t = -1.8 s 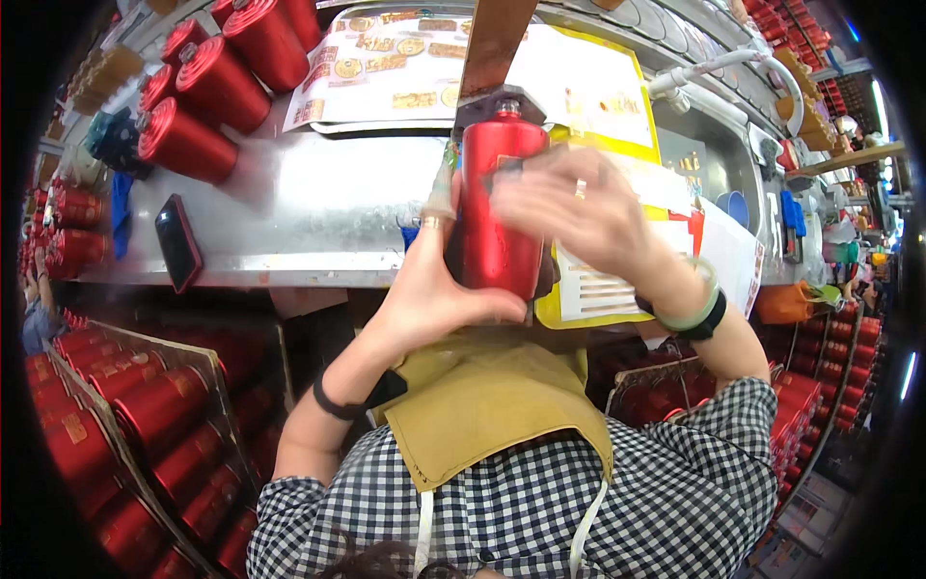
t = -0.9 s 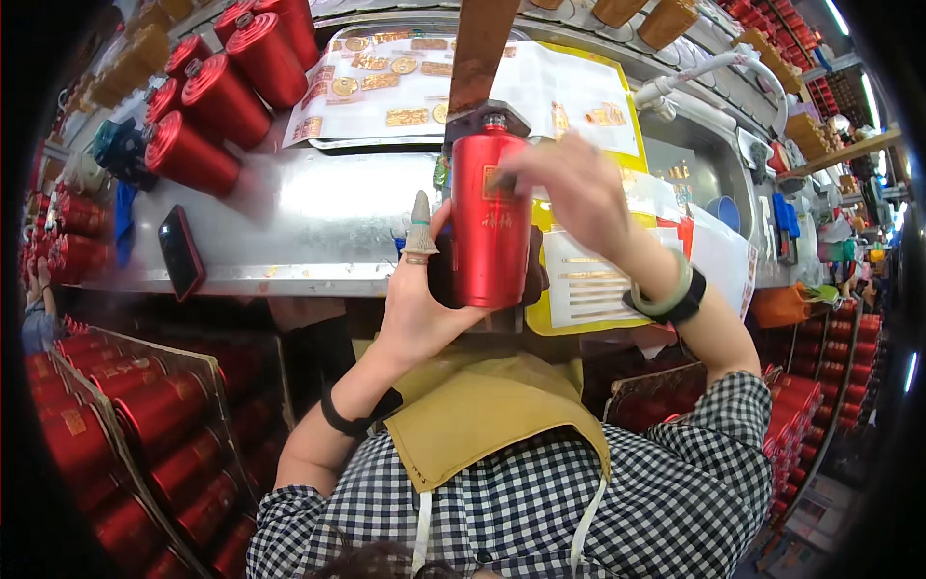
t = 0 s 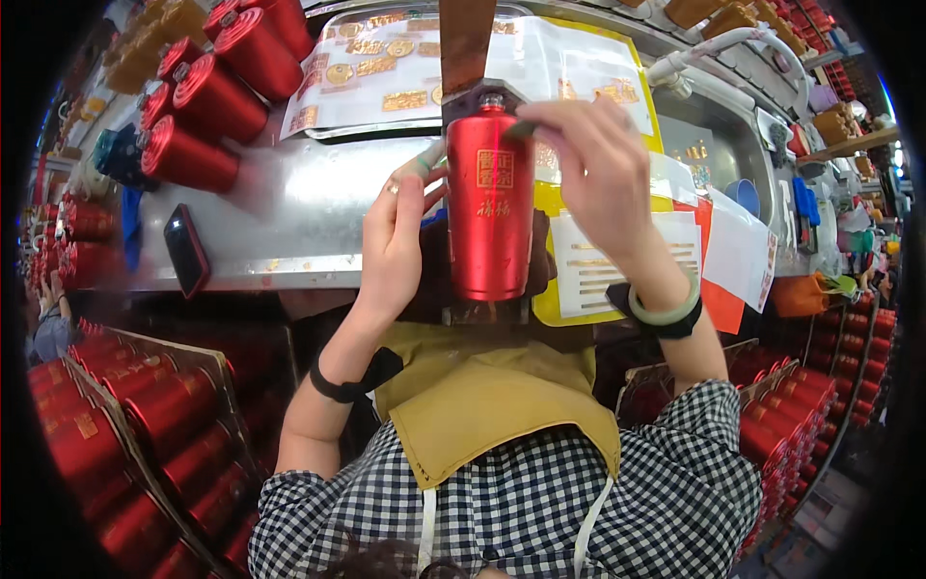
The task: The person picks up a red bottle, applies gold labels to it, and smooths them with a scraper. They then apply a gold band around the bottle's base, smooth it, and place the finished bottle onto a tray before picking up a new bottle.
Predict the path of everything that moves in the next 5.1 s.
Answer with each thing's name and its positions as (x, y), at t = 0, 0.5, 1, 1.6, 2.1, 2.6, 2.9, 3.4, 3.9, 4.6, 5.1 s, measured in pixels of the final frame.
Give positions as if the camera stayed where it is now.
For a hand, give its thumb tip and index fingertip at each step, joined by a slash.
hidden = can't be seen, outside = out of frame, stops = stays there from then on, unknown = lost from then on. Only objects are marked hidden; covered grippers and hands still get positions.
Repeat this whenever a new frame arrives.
dark scraper card: (521, 130) (583, 161) (633, 191) (605, 250) (576, 304) (560, 295) (561, 293) (573, 292) stops
thin gold band: (590, 246) (590, 246) (590, 246) (598, 226) (500, 313) (493, 301) (494, 301) (504, 299) stops
left hand: (409, 171)/(439, 144) (337, 167)/(422, 135) (505, 288)/(453, 208) (481, 276)/(438, 221) (464, 281)/(436, 227) (474, 281)/(443, 221) (465, 292)/(452, 268) (474, 281)/(469, 283) (460, 280)/(462, 275) (471, 278)/(472, 270) (470, 280)/(483, 278)
right hand: (553, 134)/(533, 119) (479, 286)/(451, 270) (621, 191)/(622, 166) (611, 218)/(614, 206) (527, 301)/(527, 292) (518, 291)/(524, 288) (518, 290)/(525, 285) (534, 286)/(536, 283) stops

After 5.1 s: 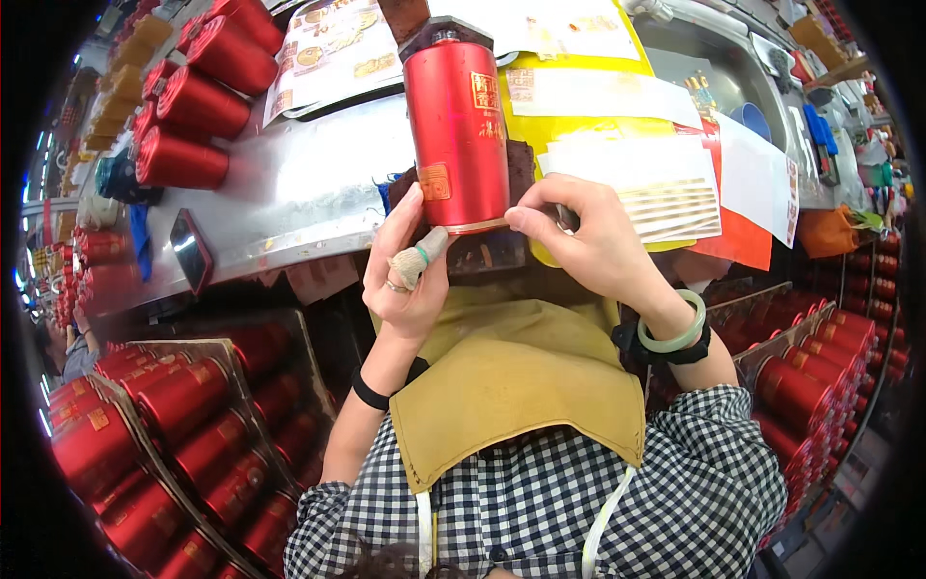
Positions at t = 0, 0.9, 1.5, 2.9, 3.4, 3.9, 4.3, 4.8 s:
dark scraper card: (564, 219) (564, 225) (606, 248) (589, 217) (576, 217) (562, 223) (555, 225) (548, 231)
thin gold band: (477, 226) (477, 227) (490, 241) (504, 224) (504, 223) (493, 225) stops
left hand: (452, 223)/(462, 216) (452, 229)/(442, 216) (451, 233)/(435, 214) (455, 229)/(455, 220) (469, 229)/(476, 220) (465, 225)/(463, 208) (463, 227)/(455, 219) (467, 226)/(455, 211)
right hand: (519, 216)/(523, 216) (506, 230)/(515, 231) (540, 253)/(548, 255) (546, 216)/(557, 217) (529, 216)/(541, 217) (514, 219)/(528, 217) (507, 223)/(519, 221) (537, 212)/(538, 200)

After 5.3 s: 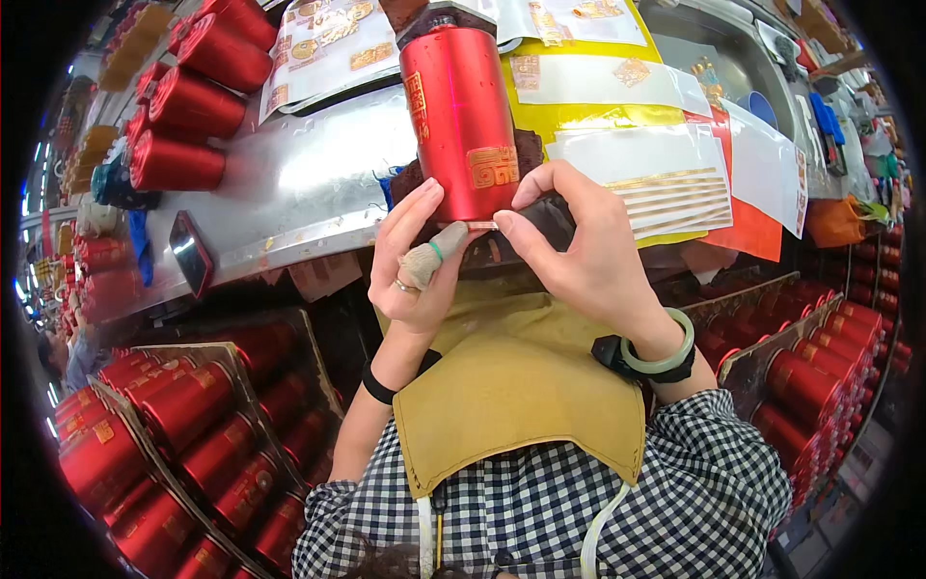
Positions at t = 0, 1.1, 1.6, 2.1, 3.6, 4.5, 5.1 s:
dark scraper card: (550, 220) (562, 208) (556, 213) (576, 182) (515, 235) (515, 229) (567, 191)
thin gold band: (482, 224) (500, 220) (501, 218) (483, 224) hidden (473, 223) (476, 223)
left hand: (462, 221)/(436, 194) (450, 224)/(478, 218) (454, 225)/(476, 214) (483, 218)/(516, 203) (483, 206)/(494, 173) (458, 213)/(415, 168) (451, 205)/(391, 134)
right hand: (505, 221)/(527, 202) (535, 195)/(538, 191) (522, 212)/(535, 199) (579, 189)/(584, 142) (550, 235)/(529, 231) (557, 233)/(536, 234) (580, 197)/(564, 178)

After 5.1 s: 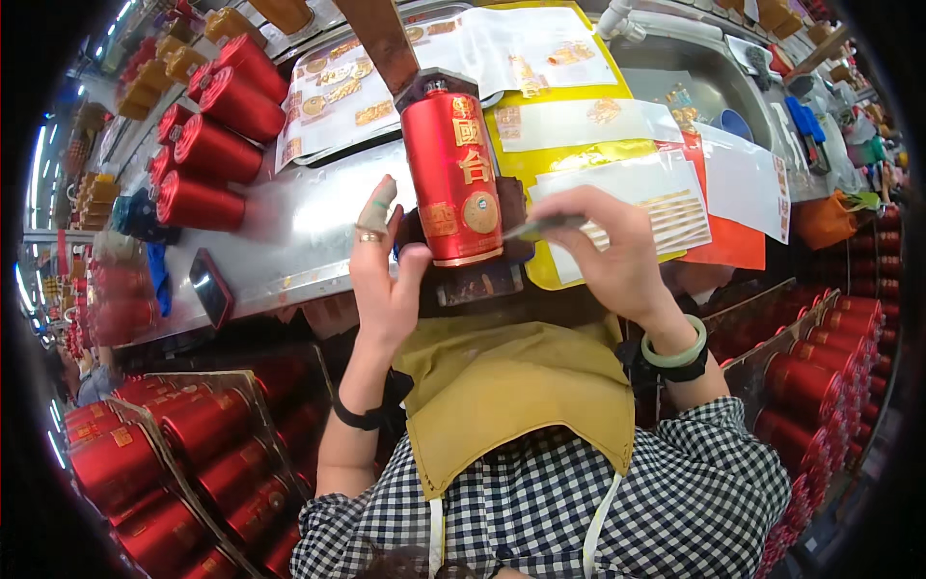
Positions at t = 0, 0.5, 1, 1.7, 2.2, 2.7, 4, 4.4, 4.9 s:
red bottle with gold labels: (451, 174) (462, 181) (593, 262) (752, 538) hidden hidden hidden hidden hidden
dark scraper card: (541, 226) (595, 117) (718, 143) hidden hidden hidden hidden hidden hidden
thin gold band: (469, 259) (477, 270) (514, 402) hidden hidden hidden hidden hidden hidden
plain red bottle: (201, 203) (201, 203) (201, 203) (201, 203) (201, 203) (213, 199) (472, 153) (471, 156) (464, 165)
left hand: (446, 244)/(394, 184) (481, 170)/(469, 161) (526, 212)/(659, 222) (676, 270)/(709, 229) (632, 248)/(642, 193) (229, 173)/(193, 211) (441, 138)/(432, 115) (482, 183)/(431, 132) (464, 192)/(414, 140)
right hand: (554, 230)/(537, 215) (534, 110)/(539, 86) (671, 140)/(656, 144) (772, 558)/(763, 563) unknown

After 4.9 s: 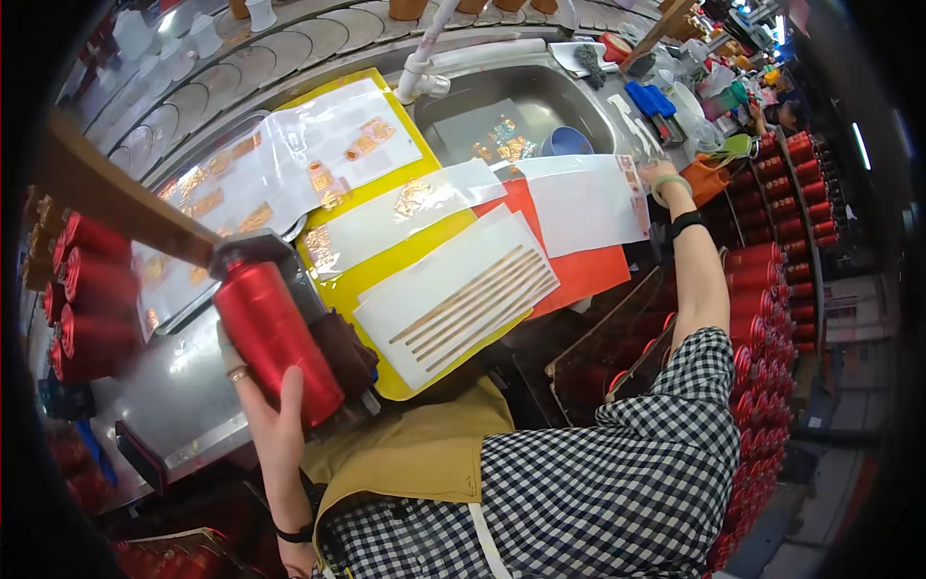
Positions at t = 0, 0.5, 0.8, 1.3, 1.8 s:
plain red bottle: (278, 340) (274, 343) (274, 345) (267, 349) (256, 360)
gold label decal: (629, 169) (627, 162) (557, 117) (443, 146) (277, 315)
left hand: (288, 368)/(226, 323) (284, 374)/(222, 333) (286, 373)/(223, 327) (305, 360)/(235, 311) (245, 348)/(252, 292)
right hand: (636, 173)/(650, 173) (625, 171)/(633, 177) (565, 116)/(563, 112) (472, 123)/(474, 118) (275, 265)/(255, 274)

